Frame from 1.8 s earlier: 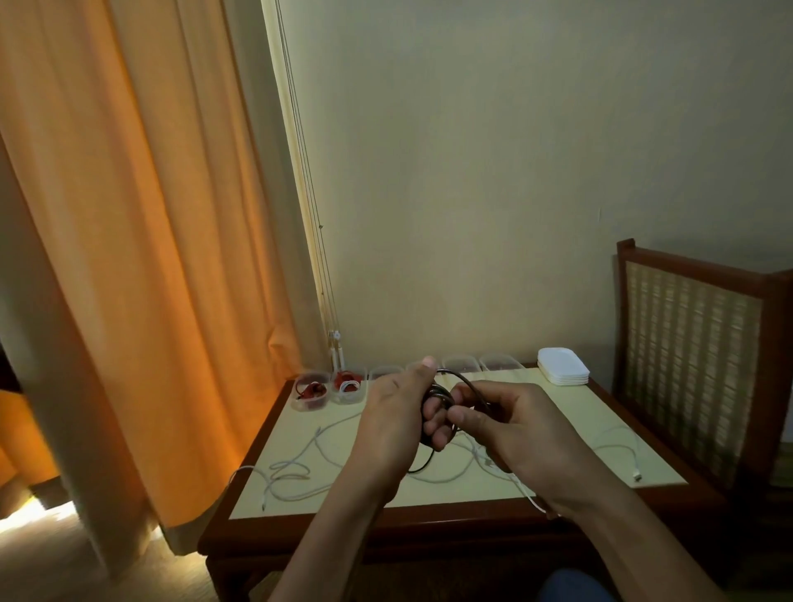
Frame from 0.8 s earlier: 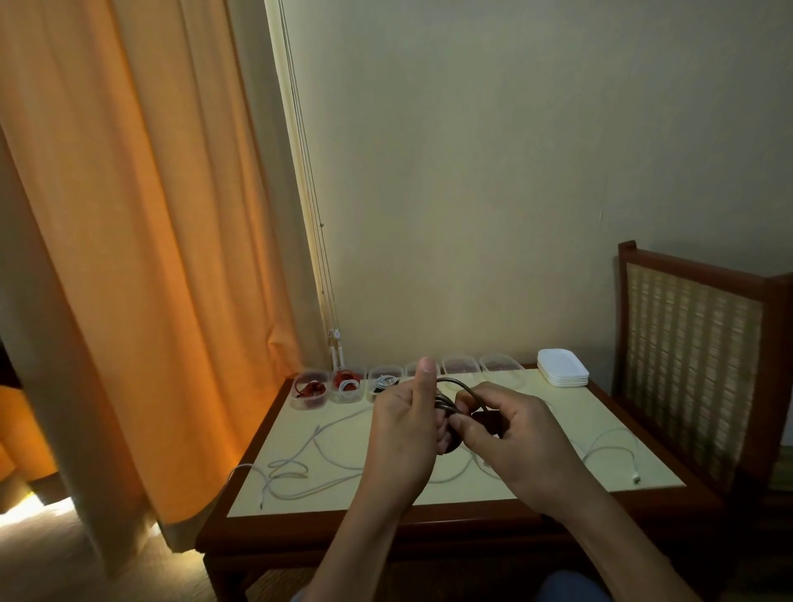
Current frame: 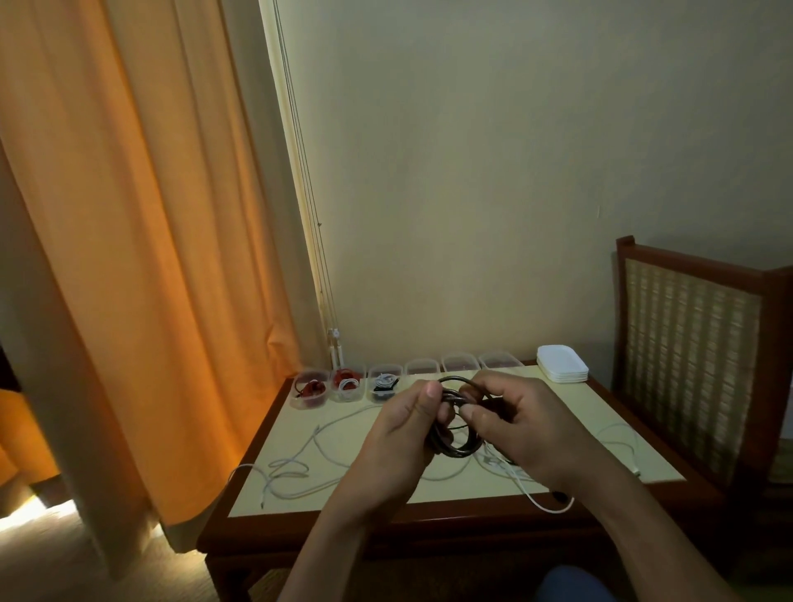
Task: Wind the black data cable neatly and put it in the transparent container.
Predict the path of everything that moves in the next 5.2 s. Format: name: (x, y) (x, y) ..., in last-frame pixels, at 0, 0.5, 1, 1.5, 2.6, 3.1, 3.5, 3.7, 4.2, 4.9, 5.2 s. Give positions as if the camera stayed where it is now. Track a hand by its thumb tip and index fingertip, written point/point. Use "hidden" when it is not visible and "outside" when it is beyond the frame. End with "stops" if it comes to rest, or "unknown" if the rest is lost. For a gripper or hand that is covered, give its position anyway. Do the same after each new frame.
shiny dark gray data cable: (456, 420) (445, 414) (454, 414) (449, 444) (437, 387) (450, 388) (471, 400) (489, 413) (477, 398) (477, 401) (460, 384)
left hand: (440, 377)/(446, 421) (425, 391)/(440, 422) (429, 394)/(448, 416) (426, 419)/(446, 448) (416, 380)/(437, 395) (422, 390)/(450, 395) (445, 404)/(470, 413) (457, 409)/(485, 427) (452, 402)/(478, 404) (454, 398)/(475, 403) (444, 379)/(456, 371)
right hand: (462, 410)/(464, 417) (475, 413)/(461, 410) (480, 393)/(473, 385) (492, 387)/(476, 386) (498, 419)/(482, 393) (536, 402)/(533, 388) (538, 390)/(527, 381) (539, 390)/(521, 379) (513, 397)/(479, 389) (476, 398)/(457, 390) (472, 406)/(468, 382)

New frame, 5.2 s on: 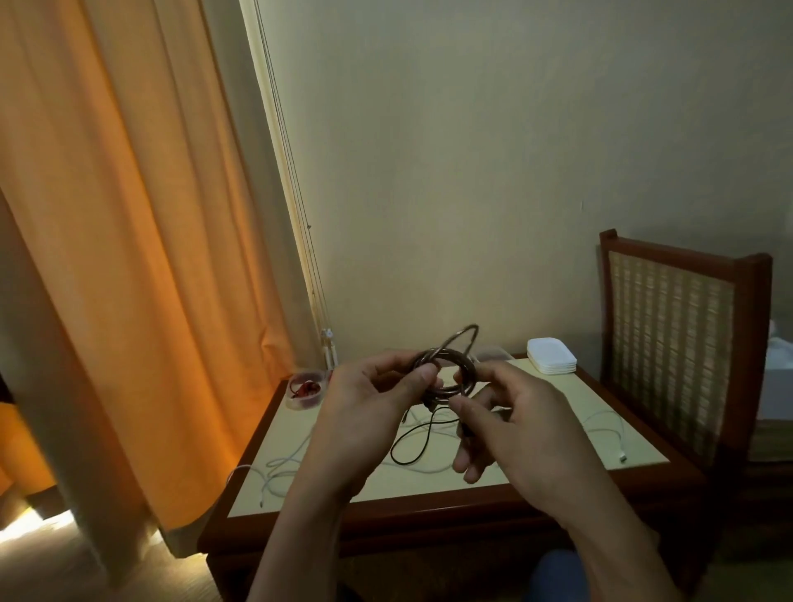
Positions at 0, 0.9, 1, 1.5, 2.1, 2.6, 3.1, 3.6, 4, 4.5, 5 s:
shiny dark gray data cable: (445, 374) (450, 395) (451, 398) (451, 397) (449, 404) (452, 388) (447, 371) (448, 395) (440, 375) (427, 382) (431, 393)
left hand: (430, 370)/(441, 361) (428, 384)/(439, 412) (431, 395)/(439, 418) (438, 399)/(448, 422) (430, 407)/(440, 433) (438, 391)/(454, 411) (438, 378)/(458, 379) (430, 378)/(444, 371) (423, 374)/(435, 362) (410, 371)/(411, 352) (415, 393)/(419, 384)
right hand: (456, 394)/(452, 372) (513, 372)/(508, 362) (509, 372)/(504, 363) (491, 374)/(491, 363) (485, 373)/(487, 366) (484, 379)/(468, 367) (457, 373)/(443, 365) (430, 391)/(431, 391) (456, 385)/(472, 372) (463, 380)/(465, 385) (453, 391)/(450, 377)

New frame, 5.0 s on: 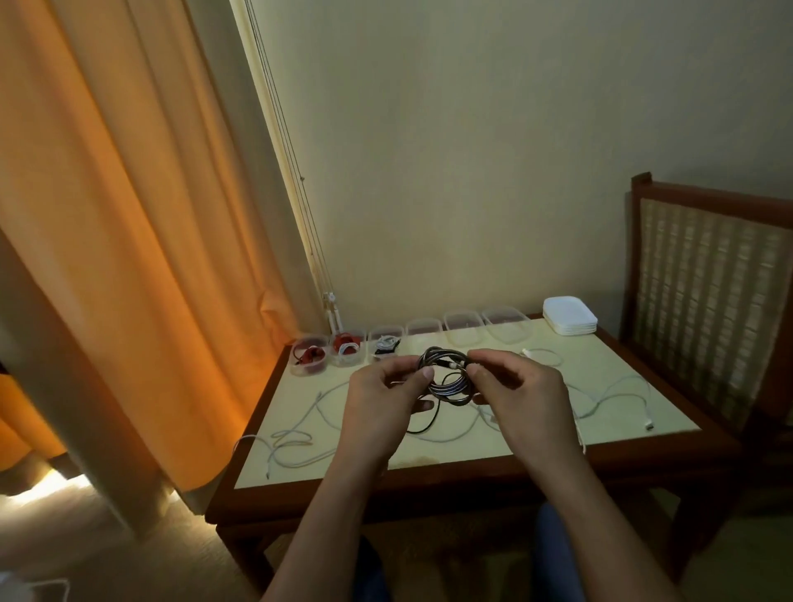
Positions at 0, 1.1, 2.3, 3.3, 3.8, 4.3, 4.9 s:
shiny dark gray data cable: (446, 375) (422, 329) (425, 335) stops
black data cable: (432, 416) (432, 416) (432, 416) (420, 230) (423, 187) (449, 133) (431, 140)
left hand: (426, 371)/(431, 361) (415, 323)/(409, 322) (412, 386)/(409, 377) (369, 238)/(377, 246) (377, 168)/(381, 174) (366, 192)/(372, 206) (384, 114)/(388, 130)
right hand: (471, 368)/(468, 352) (427, 321)/(426, 319) (440, 383)/(431, 374) (451, 214)/(448, 214) (463, 192)/(453, 184) (496, 103)/(482, 111) (413, 123)/(407, 142)

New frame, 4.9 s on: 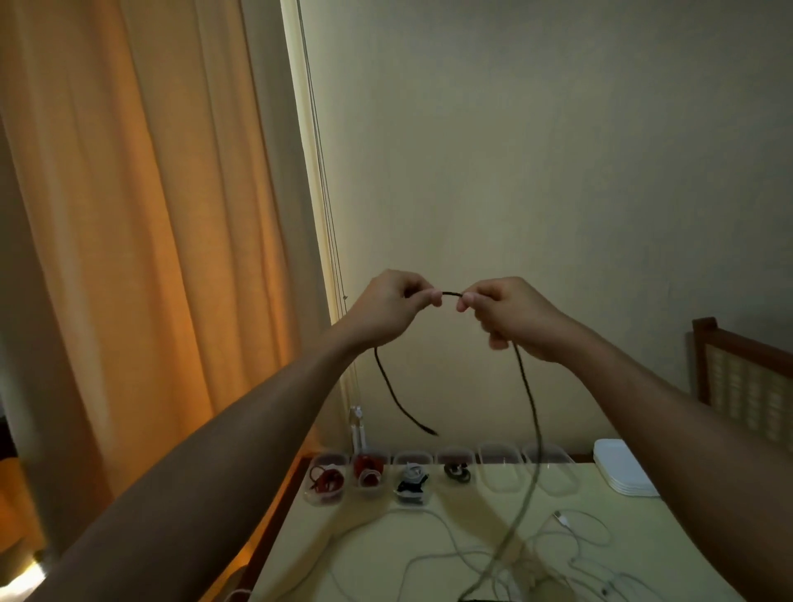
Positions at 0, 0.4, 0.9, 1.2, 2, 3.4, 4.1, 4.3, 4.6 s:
black data cable: (483, 304) (521, 326) (544, 390) (472, 445) outside outside outside outside outside
left hand: (438, 287)/(441, 300) (391, 352)/(401, 375) (429, 417)/(439, 451) (450, 414)/(491, 392) outside outside outside outside outside
right hand: (467, 295)/(459, 313) (532, 337)/(533, 323) (522, 354)/(508, 361) (480, 467)/(468, 472) outside outside outside outside outside

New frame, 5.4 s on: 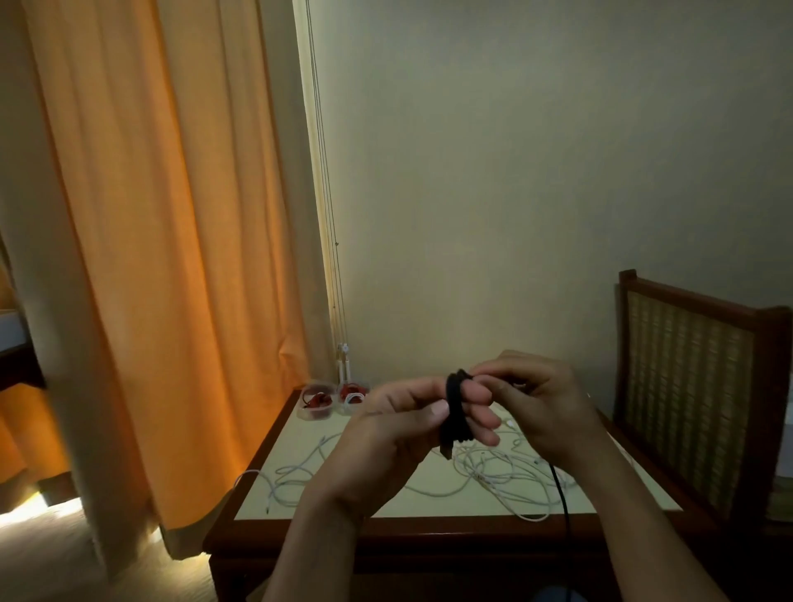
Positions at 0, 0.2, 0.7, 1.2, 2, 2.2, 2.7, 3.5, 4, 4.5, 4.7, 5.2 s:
black data cable: (455, 410) (439, 382) (429, 362) (461, 405) (402, 339) (411, 353) (461, 395) (424, 346) (412, 337) (462, 404) (435, 385) (446, 366)
left hand: (451, 401)/(488, 394) (432, 379)/(462, 354) (423, 366)/(444, 333) (438, 408)/(472, 400) (392, 373)/(410, 310) (397, 389)/(419, 325) (420, 414)/(484, 386) (412, 390)/(444, 310) (396, 368)/(417, 310) (460, 393)/(483, 402) (428, 365)/(463, 382) (422, 335)/(456, 353)
right hand: (474, 378)/(465, 376) (456, 404)/(456, 417) (455, 425)/(447, 413) (474, 357)/(475, 345) (457, 409)/(438, 399) (462, 425)/(457, 422) (480, 377)/(478, 386) (476, 345)/(467, 337) (476, 382)/(475, 378) (469, 340)/(468, 335) (472, 325)/(464, 319) (467, 351)/(452, 372)

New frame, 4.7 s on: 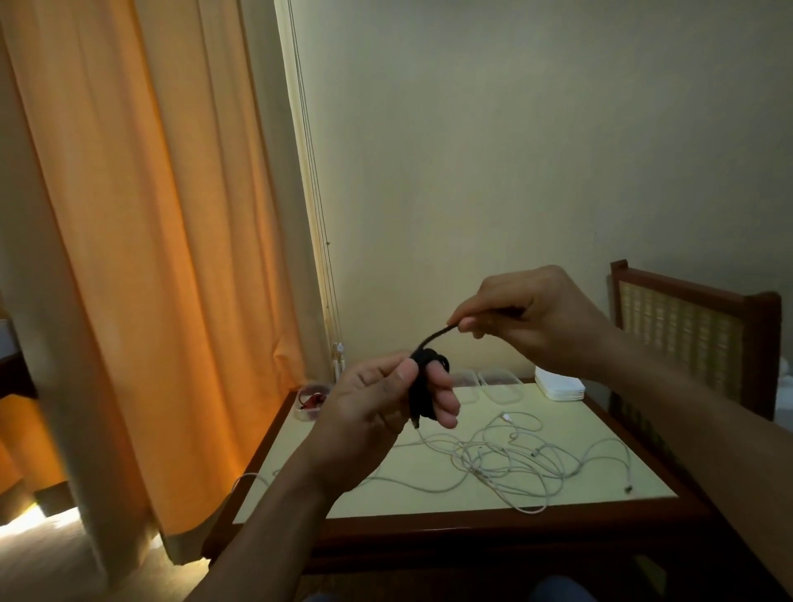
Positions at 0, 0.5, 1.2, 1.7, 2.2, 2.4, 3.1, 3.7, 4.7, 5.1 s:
black data cable: (424, 382) (434, 363) (451, 373) (426, 371) (440, 370) (443, 368) (390, 323) (430, 349) (454, 355) (459, 353)
left hand: (415, 363)/(451, 379) (410, 333)/(444, 349) (437, 345)/(452, 382) (409, 341)/(422, 378) (425, 338)/(433, 378) (425, 334)/(435, 374) (382, 301)/(393, 323) (407, 334)/(427, 354) (431, 339)/(447, 365) (438, 335)/(452, 352)
right hand: (459, 321)/(452, 315) (455, 347)/(441, 369) (469, 361)/(465, 380) (481, 371)/(474, 370) (484, 324)/(471, 322) (463, 343)/(441, 344) (486, 342)/(466, 331) (480, 353)/(476, 349) (475, 346)/(459, 345) (443, 364)/(435, 366)

